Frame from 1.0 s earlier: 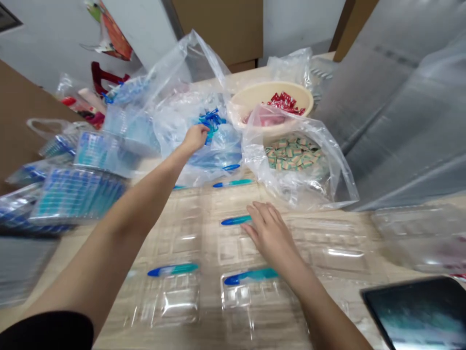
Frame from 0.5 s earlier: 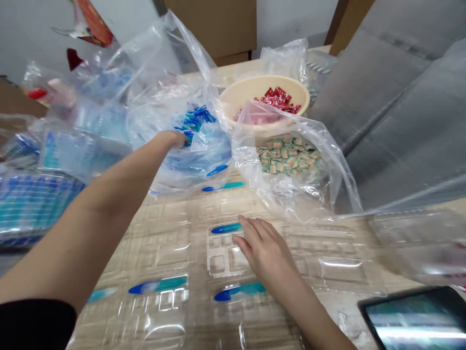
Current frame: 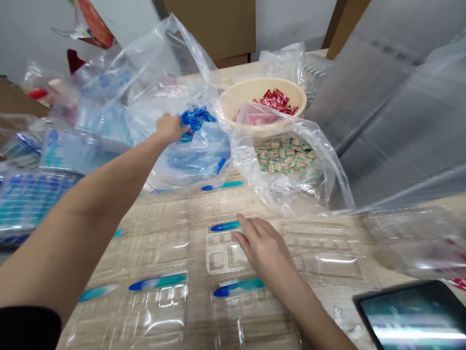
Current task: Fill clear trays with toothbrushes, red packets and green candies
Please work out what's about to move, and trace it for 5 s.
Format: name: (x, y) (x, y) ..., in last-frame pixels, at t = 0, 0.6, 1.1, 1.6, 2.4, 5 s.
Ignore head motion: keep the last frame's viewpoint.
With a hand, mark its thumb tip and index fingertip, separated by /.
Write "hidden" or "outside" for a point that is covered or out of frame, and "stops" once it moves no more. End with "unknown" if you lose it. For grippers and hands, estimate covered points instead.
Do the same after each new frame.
blue and teal toothbrush: hidden (184, 198) (210, 229) (239, 253) (325, 233) (319, 230)
blue and teal toothbrush: hidden (198, 190) (235, 229) (206, 349) (184, 307) hidden
left hand: (194, 122)/(190, 123) (207, 189)/(217, 190) (205, 228)/(214, 217) (226, 232)/(227, 232) (302, 232)/(303, 230) (245, 78)/(244, 77)
right hand: (234, 232)/(235, 218) (224, 247)/(219, 226) (222, 258)/(227, 267) (217, 297)/(226, 266) (215, 287)/(211, 268) (231, 247)/(224, 244)

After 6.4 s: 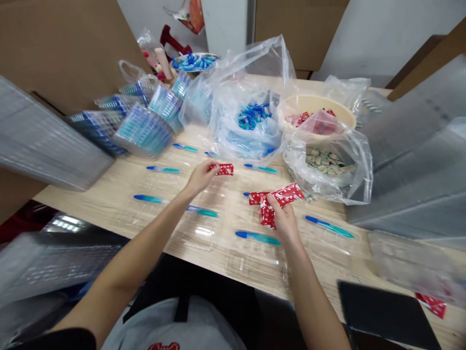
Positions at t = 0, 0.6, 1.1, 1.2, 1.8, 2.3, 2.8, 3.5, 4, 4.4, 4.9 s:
red packet: hidden hidden hidden hidden (240, 180) (267, 185) stops
red packet: hidden hidden hidden hidden hidden hidden (264, 202) (268, 219) (264, 218) stops
red packet: (277, 200) (268, 202) (283, 200) (279, 200) (252, 235) (254, 231) (278, 210) (297, 204) (179, 152) (186, 162) (183, 159)
left hand: (219, 170)/(223, 169) (229, 174)/(231, 172) (205, 189)/(205, 188) (204, 193)/(205, 191) (243, 176)/(247, 172) (265, 184)/(268, 180) (261, 196)/(260, 194) (267, 216)/(268, 216) (170, 149)/(180, 147) (190, 158)/(190, 162) unknown
right hand: (265, 194)/(262, 198) (257, 198)/(255, 197) (266, 194)/(266, 194) (264, 194)/(264, 195) (238, 232)/(237, 229) (244, 225)/(237, 221) (279, 190)/(274, 189) (303, 186)/(293, 183) (279, 190)/(273, 182) (275, 194)/(273, 184) (274, 203)/(268, 191)

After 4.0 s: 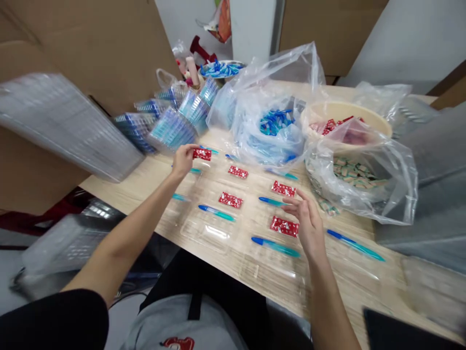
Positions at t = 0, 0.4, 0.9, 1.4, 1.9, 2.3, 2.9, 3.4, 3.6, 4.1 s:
red packet: (202, 154) (207, 164) stops
red packet: hidden hidden hidden hidden hidden (277, 226) (178, 176) (180, 183) stops
red packet: hidden hidden hidden hidden hidden hidden (291, 219) (276, 220) (268, 211) (166, 213)
red packet: hidden hidden hidden hidden (343, 79) (300, 210) (308, 208) (301, 214) (301, 214) (285, 214)
left hand: (195, 151)/(204, 150) (212, 161)/(211, 164) unknown
right hand: (303, 201)/(294, 191) (297, 204)/(295, 193) (296, 214)/(290, 201) (302, 213)/(294, 202) (302, 209)/(296, 198) (288, 202)/(276, 194) (285, 205)/(285, 199) (277, 207)/(280, 201) (279, 204)/(282, 199) (271, 213)/(275, 210)

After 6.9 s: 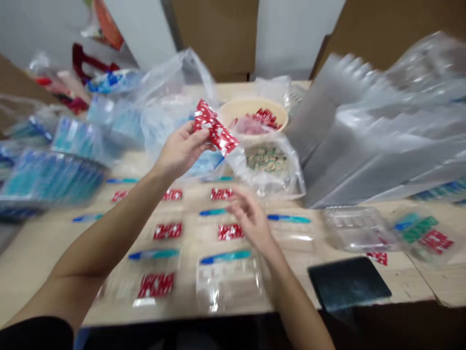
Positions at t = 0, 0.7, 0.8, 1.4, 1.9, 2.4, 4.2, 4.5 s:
red packet: hidden (228, 293) (224, 286) (228, 285) stops
red packet: (216, 128) (166, 257) (169, 264) (213, 300) (297, 244) (279, 236) stops
left hand: (212, 127)/(213, 129) (161, 267)/(174, 258) (164, 274)/(178, 263) (208, 305)/(214, 289) (222, 293)/(228, 269) (223, 306)/(230, 283) unknown
right hand: (230, 205)/(228, 191) (227, 285)/(225, 289) (226, 280)/(226, 283) (214, 303)/(221, 303) (303, 239)/(307, 229) (283, 229)/(287, 220) (218, 216)/(222, 221) (221, 215)/(225, 220)

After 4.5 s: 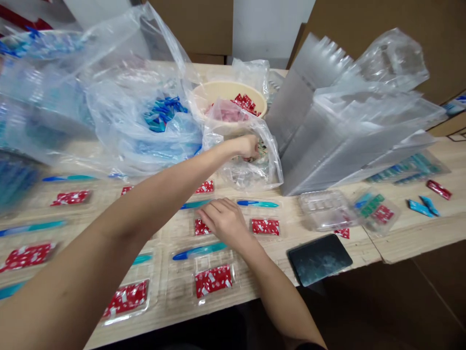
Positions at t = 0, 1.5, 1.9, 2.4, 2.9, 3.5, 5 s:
small stack of green candies: hidden (244, 140) (244, 150) (242, 150) (248, 150) (246, 152) (240, 154)
right hand: (198, 210)/(203, 215) (243, 149)/(246, 139) (245, 155)/(250, 149) (244, 156)/(248, 149) (247, 155)/(252, 151) (246, 156)/(252, 156) (239, 157)/(235, 153)

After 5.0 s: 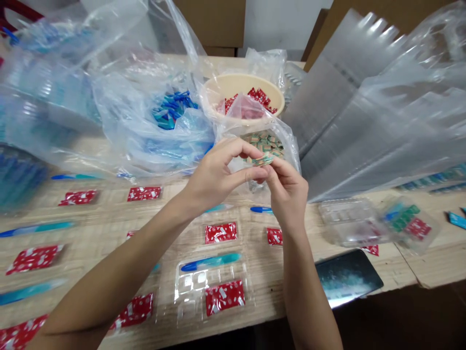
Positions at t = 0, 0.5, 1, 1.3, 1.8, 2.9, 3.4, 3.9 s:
small stack of green candies: (264, 160) (249, 165) (178, 229) (172, 236) (174, 240) (186, 240) stops
left hand: (262, 166)/(259, 162) (248, 170)/(250, 167) (176, 232)/(174, 222) (160, 234)/(166, 232) (165, 238)/(174, 235) (255, 149)/(258, 154) (263, 140)/(263, 138) unknown
right hand: (261, 164)/(256, 158) (246, 170)/(247, 164) (184, 230)/(179, 227) (182, 239)/(180, 240) (183, 238)/(183, 238) (283, 170)/(280, 149) (291, 168)/(285, 156) (292, 169)/(284, 158)

